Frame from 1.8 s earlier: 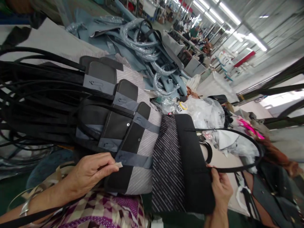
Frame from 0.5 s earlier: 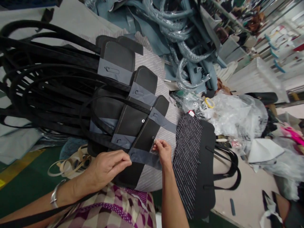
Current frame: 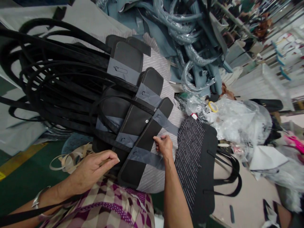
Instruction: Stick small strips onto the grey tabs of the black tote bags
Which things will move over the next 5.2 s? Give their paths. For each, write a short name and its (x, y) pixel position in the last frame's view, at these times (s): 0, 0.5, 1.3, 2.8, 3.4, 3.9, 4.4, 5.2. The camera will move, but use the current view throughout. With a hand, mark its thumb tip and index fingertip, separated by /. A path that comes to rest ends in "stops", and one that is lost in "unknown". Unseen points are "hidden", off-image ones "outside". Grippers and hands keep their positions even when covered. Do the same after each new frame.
black and grey tote bag panel: (152, 146) (156, 147) (196, 166) (196, 166) (196, 166) (196, 166) (196, 166) hidden
black and grey tote bag panel: (142, 113) (142, 113) (142, 113) (142, 113) (146, 132) (162, 130) (206, 179) (200, 184)
long beige tape strip: (118, 160) (111, 167) (136, 170) (124, 143) (105, 165) (118, 179) (138, 179) (134, 173)
left hand: (118, 160)/(116, 165) (109, 167)/(108, 170) (139, 181)/(123, 175) (123, 141)/(123, 147) (102, 165)/(102, 172) (115, 177)/(110, 185) (139, 189)/(126, 181) (132, 172)/(131, 175)
right hand: (155, 136)/(161, 137) (125, 150)/(125, 146) (192, 180)/(193, 170) (145, 120)/(151, 120) (114, 142)/(113, 138) (163, 156)/(164, 145) (228, 194)/(232, 196) (151, 152)/(149, 154)

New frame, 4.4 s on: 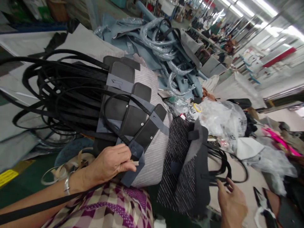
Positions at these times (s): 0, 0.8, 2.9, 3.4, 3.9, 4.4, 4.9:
black and grey tote bag panel: (196, 168) (183, 160) hidden hidden hidden hidden hidden
long beige tape strip: (134, 163) (130, 161) hidden hidden hidden (116, 136) (113, 148)
left hand: (135, 168)/(124, 168) (129, 159)/(128, 164) unknown
right hand: (214, 177)/(218, 178) (145, 147)/(143, 149) unknown

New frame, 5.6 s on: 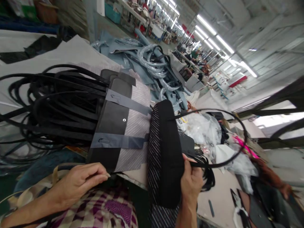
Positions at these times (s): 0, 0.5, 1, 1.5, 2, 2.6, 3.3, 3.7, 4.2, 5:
black and grey tote bag panel: (165, 158) (176, 166) (176, 166) (176, 166) (176, 166) (176, 166) (176, 166) hidden hidden hidden
black and grey tote bag panel: (123, 124) (123, 124) (123, 124) (123, 124) (123, 124) (137, 121) (187, 170) (182, 165) stops
long beige tape strip: (108, 175) (124, 175) (118, 169) (95, 150) (82, 142) (95, 157) (127, 171) (127, 174) (124, 157) (89, 152)
left hand: (107, 175)/(103, 182) (126, 178)/(113, 178) (116, 167)/(113, 174) (92, 151)/(94, 156) (79, 142)/(83, 147) (96, 158)/(99, 158) (128, 175)/(117, 175) (130, 181)/(119, 180) (122, 157)/(121, 162) (85, 156)/(86, 159)
right hand: (186, 161)/(184, 157) (173, 177)/(172, 172) (122, 169)/(117, 172) (125, 120)/(125, 122) (128, 119)/(134, 119) (128, 144)/(124, 138) (199, 184)/(201, 187) (132, 177)/(127, 176) (144, 138)/(142, 140) (143, 130)/(145, 132)

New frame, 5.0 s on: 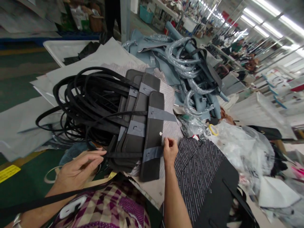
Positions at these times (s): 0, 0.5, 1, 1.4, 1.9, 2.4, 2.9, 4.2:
black and grey tote bag panel: (158, 136) (185, 164) (192, 165) (192, 165) (192, 165) (192, 165) (192, 165) hidden
long beige tape strip: (105, 155) (111, 174) (117, 185) (119, 185) (122, 156) (117, 134) (114, 142) (126, 177)
left hand: (100, 160)/(102, 161) (103, 171)/(106, 176) (118, 198)/(108, 185) (119, 202)/(110, 189) (120, 153)/(120, 158) (116, 135)/(117, 141) (113, 141)/(113, 148) (126, 183)/(116, 175)
right hand: (162, 138)/(164, 140) (192, 168)/(183, 162) unknown

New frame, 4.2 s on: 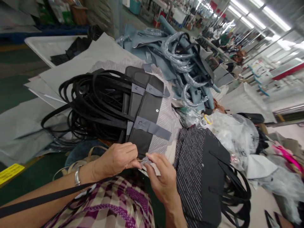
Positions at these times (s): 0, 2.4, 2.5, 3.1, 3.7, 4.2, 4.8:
black and grey tote bag panel: (154, 117) (195, 175) (194, 174) (190, 163) (190, 163) hidden hidden
long beige tape strip: (141, 162) (130, 147) (135, 148) (127, 149) (122, 134) (118, 138) (116, 147)
left hand: (143, 166)/(131, 162) (131, 147)/(127, 153) (133, 147)/(129, 153) (129, 152)/(123, 153) (120, 134)/(119, 140) (117, 138)/(116, 143) (114, 147)/(113, 153)
right hand: (149, 163)/(146, 157) (236, 187)/(237, 195) unknown

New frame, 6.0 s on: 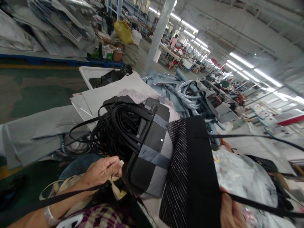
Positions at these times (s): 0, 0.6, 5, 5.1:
black and grey tote bag panel: (192, 174) (195, 203) hidden hidden
long beige tape strip: (121, 163) (140, 184) hidden hidden
left hand: (122, 162)/(116, 175) (145, 194)/(128, 186) unknown
right hand: (218, 185)/(214, 179) (173, 204)/(172, 196) (156, 100)/(156, 104) (137, 86)/(137, 90)

